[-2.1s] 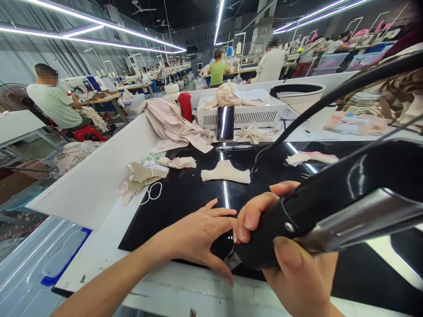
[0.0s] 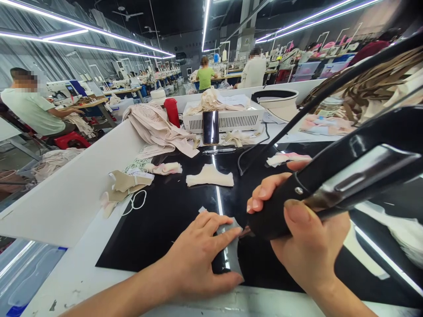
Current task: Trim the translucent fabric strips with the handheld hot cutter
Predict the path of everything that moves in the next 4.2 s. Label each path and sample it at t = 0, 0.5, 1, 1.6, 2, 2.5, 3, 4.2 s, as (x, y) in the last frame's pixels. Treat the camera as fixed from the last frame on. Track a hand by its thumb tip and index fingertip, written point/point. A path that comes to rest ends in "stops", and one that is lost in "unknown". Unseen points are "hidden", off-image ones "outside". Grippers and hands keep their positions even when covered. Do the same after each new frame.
black handheld hot cutter: (340, 179) (335, 185) (343, 207) (350, 223) (378, 197) (367, 193) (353, 199) (335, 227)
translucent fabric piece: (229, 247) (230, 247) (230, 246) (231, 244) (241, 233) (242, 246) (240, 247) (237, 243)
left hand: (241, 284)/(242, 233) (241, 283)/(245, 233) (241, 284)/(244, 231) (242, 283)/(244, 233) (233, 260)/(235, 243) (234, 259)/(244, 249) (231, 257)/(243, 248) (229, 280)/(252, 256)
right hand: (282, 196)/(291, 169) (277, 202)/(286, 174) (288, 219)/(292, 186) (295, 237)/(294, 201) (330, 207)/(334, 180) (325, 203)/(324, 172) (299, 218)/(302, 186) (294, 246)/(288, 200)

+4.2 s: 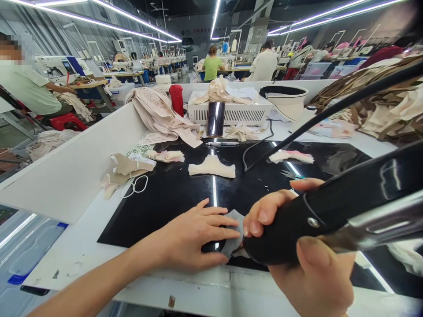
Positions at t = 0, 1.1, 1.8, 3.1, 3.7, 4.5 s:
black handheld hot cutter: (344, 211) (402, 174) (383, 172) (389, 160) (382, 145) (382, 145)
translucent fabric piece: (233, 231) (236, 229) (235, 229) (230, 226) (223, 222) (211, 173)
left hand: (223, 262)/(246, 242) (233, 260)/(245, 231) (233, 260)/(244, 231) (218, 214)/(224, 204) (220, 212)/(216, 214) (215, 168)/(210, 165)
right hand: (301, 228)/(295, 189) (324, 186)/(326, 162) (322, 179)/(330, 159) (325, 175)/(333, 166) (348, 181)/outside (228, 170)/(226, 178)

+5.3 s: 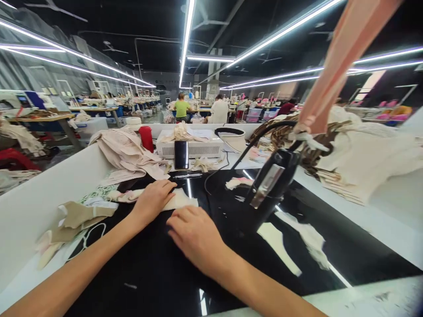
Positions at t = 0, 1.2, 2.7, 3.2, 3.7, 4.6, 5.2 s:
translucent fabric piece: hidden (263, 244) (300, 273) (243, 279) (218, 279) (212, 291) (212, 264)
left hand: (175, 192)/(178, 188) (263, 278)/(264, 257) (252, 250)/(261, 255) (245, 260)/(233, 260) (216, 257)/(206, 259) (220, 267)/(207, 272) (203, 272)/(202, 278)
right hand: (171, 230)/(170, 228) (280, 259)/(275, 273) (332, 246)/(308, 264) unknown

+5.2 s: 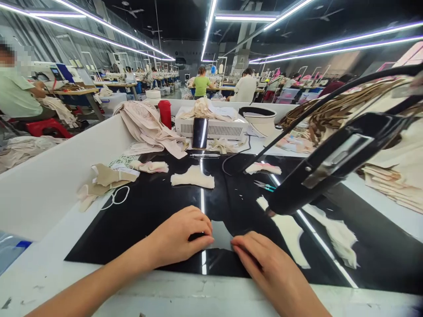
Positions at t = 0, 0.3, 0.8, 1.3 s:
left hand: (212, 240)/(210, 245) (205, 239)/(201, 250) (195, 236)/(191, 244) (194, 233)/(193, 239)
right hand: (237, 244)/(230, 250) (283, 243)/(272, 242) (320, 211)/(323, 210) (334, 207)/(333, 209)

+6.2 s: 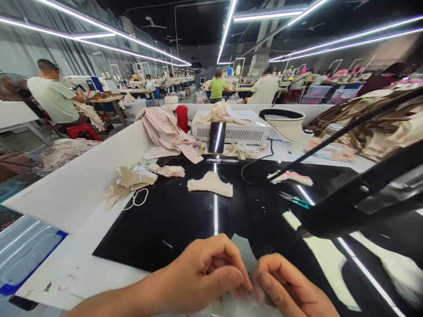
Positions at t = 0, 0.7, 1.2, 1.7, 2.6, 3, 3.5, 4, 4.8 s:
black handheld hot cutter: (370, 194) (370, 194) (370, 194) (370, 194) (370, 194) (370, 194) (370, 194) (365, 192) (335, 202)
translucent fabric piece: (250, 295) (245, 265) (239, 256) (241, 258) (246, 253) (246, 253) (255, 267) (262, 275) (262, 276)
left hand: (252, 274)/(241, 279) (243, 260)/(232, 265) (228, 246)/(230, 246) (230, 251)/(228, 260) (253, 272)/(251, 260) (253, 274)/(250, 258) (255, 280)/(251, 261) (263, 293)/(252, 271) (262, 292)/(251, 272)

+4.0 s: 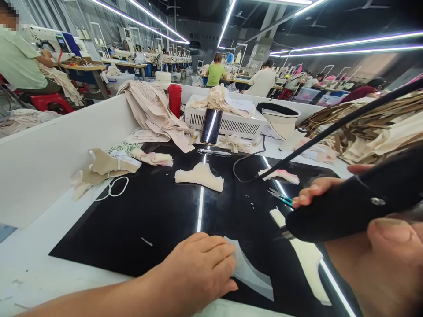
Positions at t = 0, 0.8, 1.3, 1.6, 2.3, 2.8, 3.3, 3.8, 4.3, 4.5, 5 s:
black handheld hot cutter: (370, 198) (341, 208) (351, 202) (350, 201) (383, 222) outside hidden outside outside outside outside
translucent fabric piece: (243, 268) (243, 268) (243, 268) (243, 268) (240, 265) (239, 264) (256, 280) (256, 280) (262, 286) stops
translucent fabric piece: (243, 269) (243, 270) (241, 269) (241, 269) (239, 267) (237, 264) (254, 280) (255, 280) (259, 285) stops
left hand: (242, 286)/(233, 264) (242, 286)/(233, 265) (239, 284)/(230, 264) (240, 284)/(232, 263) (238, 280)/(235, 264) (232, 275)/(233, 263) (248, 272)/(237, 281) (250, 271)/(242, 285) (256, 274)/(245, 285) (257, 276)/(247, 289) (256, 278)/(250, 286)
right hand: (364, 210)/(324, 175) (304, 207)/(312, 187) (306, 215)/(307, 187) (300, 209)/(306, 183) (341, 226)/(337, 195) unknown

